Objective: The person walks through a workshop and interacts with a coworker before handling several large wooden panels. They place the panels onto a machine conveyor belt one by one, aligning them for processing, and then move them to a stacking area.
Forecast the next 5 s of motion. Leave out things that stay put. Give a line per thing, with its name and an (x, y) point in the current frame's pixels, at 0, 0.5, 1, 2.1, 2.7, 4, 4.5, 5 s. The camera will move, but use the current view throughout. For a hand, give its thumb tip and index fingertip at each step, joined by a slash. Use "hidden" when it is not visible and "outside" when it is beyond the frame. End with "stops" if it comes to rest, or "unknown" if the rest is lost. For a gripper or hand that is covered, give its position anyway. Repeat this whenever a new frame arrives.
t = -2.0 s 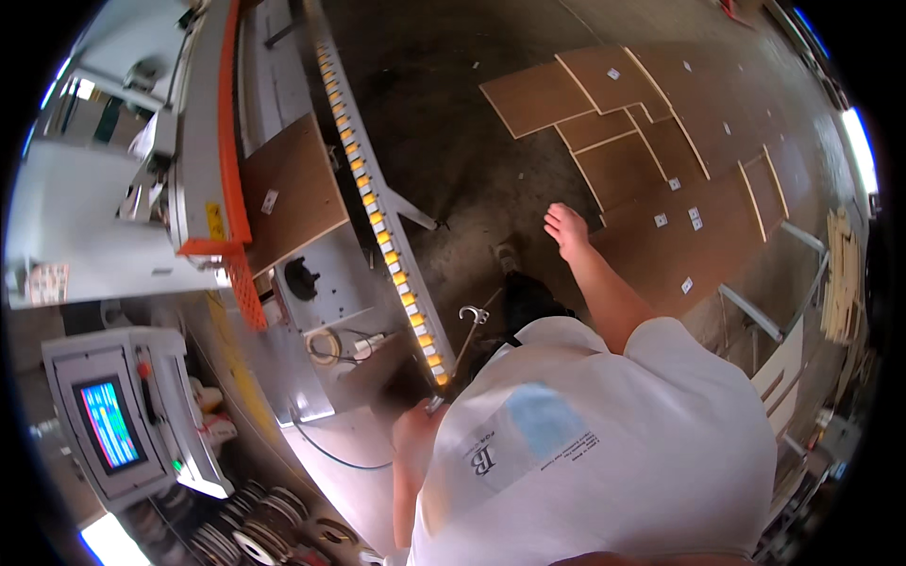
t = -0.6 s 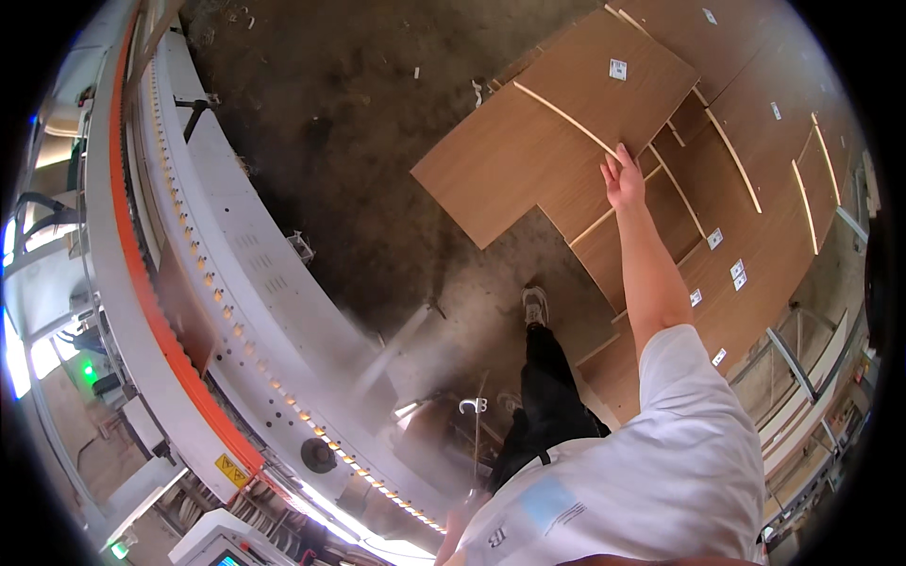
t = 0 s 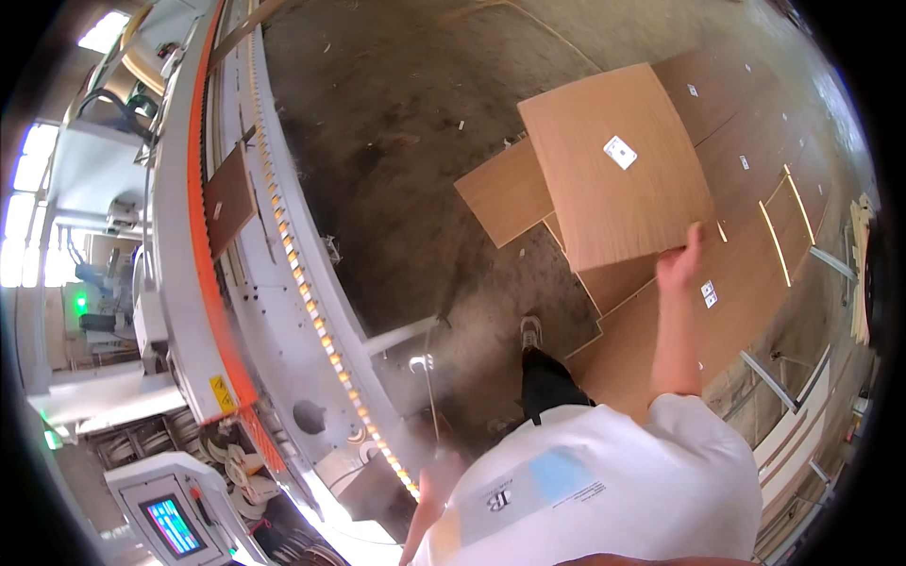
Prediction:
square brown wooden panel: (616, 166) (519, 314) (435, 354) (355, 422) (336, 361) (242, 236) stops
metal air blow gun with long nozzle: (433, 422) (411, 471) (415, 527) (441, 530) (402, 526) (348, 492) (378, 498) hidden
left hand: (458, 458)/(457, 467) (426, 487)/(411, 477) (433, 540)/(435, 535) (464, 550)/(469, 558) (419, 554)/(415, 556) (314, 489)/(310, 481) (500, 436)/(502, 430) (583, 356)/(578, 359)
right hand: (685, 224)/(680, 215) (594, 357)/(586, 341) (524, 426)/(508, 400) (364, 433)/(375, 418) (328, 361)/(341, 356) (578, 459)/(578, 455) (615, 449)/(611, 453) (607, 484)/(601, 486)

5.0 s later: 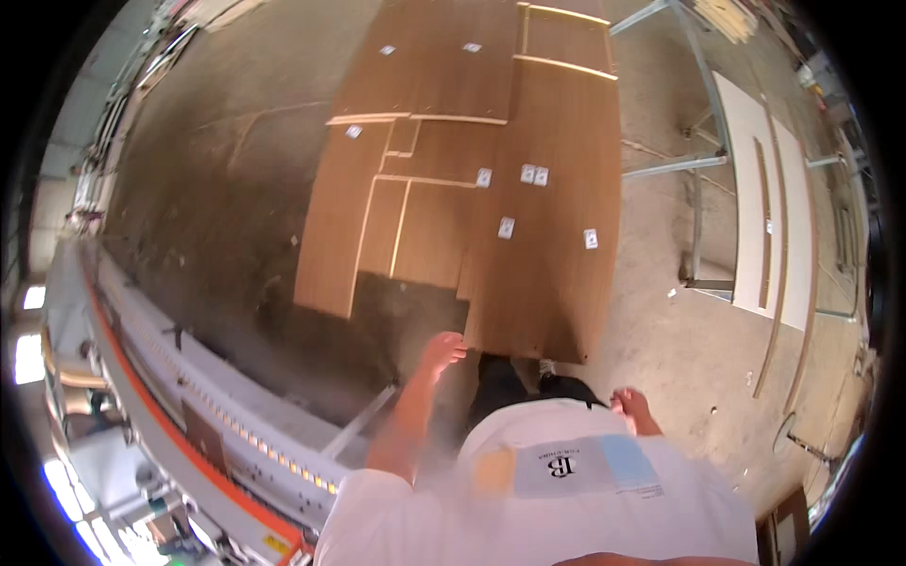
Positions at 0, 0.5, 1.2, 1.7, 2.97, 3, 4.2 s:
long brown wooden panel: (467, 54) (467, 54) (472, 71) (465, 211) (404, 476) (401, 482) (316, 479)
left hand: (459, 335)/(463, 338) (465, 163)/(468, 168) (477, 150)/(476, 158) (455, 339)/(453, 341) (400, 550)/(400, 554) (399, 553)/(394, 559) (350, 517)/(340, 522)
right hand: (616, 394)/(614, 399) (593, 458)/(588, 465) (601, 455)/(594, 463) (610, 396)/(612, 402) (491, 315)/(491, 316) (487, 323)/(488, 325) (375, 404)/(386, 399)

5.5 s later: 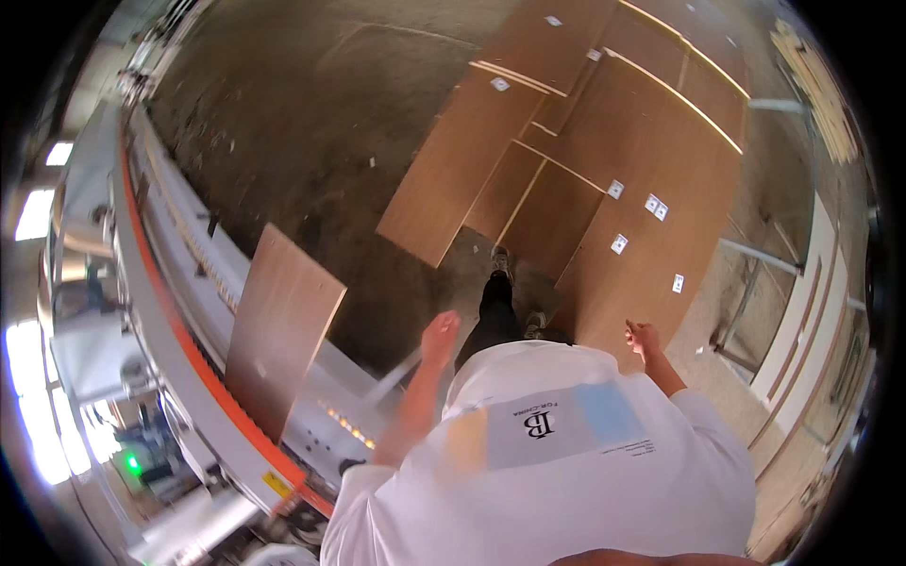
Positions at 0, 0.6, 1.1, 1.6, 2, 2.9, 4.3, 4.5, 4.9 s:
long brown wooden panel: (546, 34) (546, 34) (550, 36) (543, 57) (510, 137) (456, 370) (380, 485) (365, 469) (343, 421)
left hand: (455, 321)/(453, 314) (535, 116)/(536, 124) (550, 95)/(539, 103) (521, 141)/(514, 143) (480, 261)/(475, 253) (398, 461)/(416, 467) (412, 493)/(400, 498) (394, 482)/(382, 487) (367, 463)/(356, 466)
right hand: (625, 323)/(624, 328) (561, 424)/(566, 428) (536, 448)/(532, 453) (564, 417)/(561, 422) (603, 333)/(604, 343) (605, 234)/(597, 241) (508, 392)/(516, 386) (487, 374)/(497, 367) (445, 365)/(455, 359)

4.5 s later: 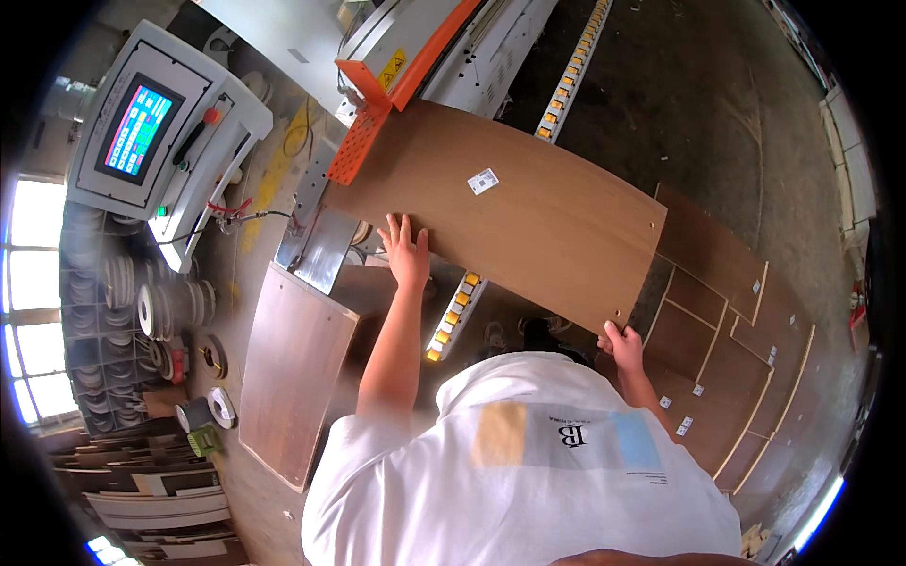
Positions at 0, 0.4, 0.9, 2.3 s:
long brown wooden panel: (495, 205) (562, 175) (614, 148) hidden
left hand: (425, 232)/(406, 216) (434, 191)/(421, 177) (646, 249)/(653, 236) (754, 260)/(750, 253)
right hand: (609, 324)/(606, 329) (616, 282)/(611, 287) (641, 358)/(634, 361) (619, 382)/(612, 379)

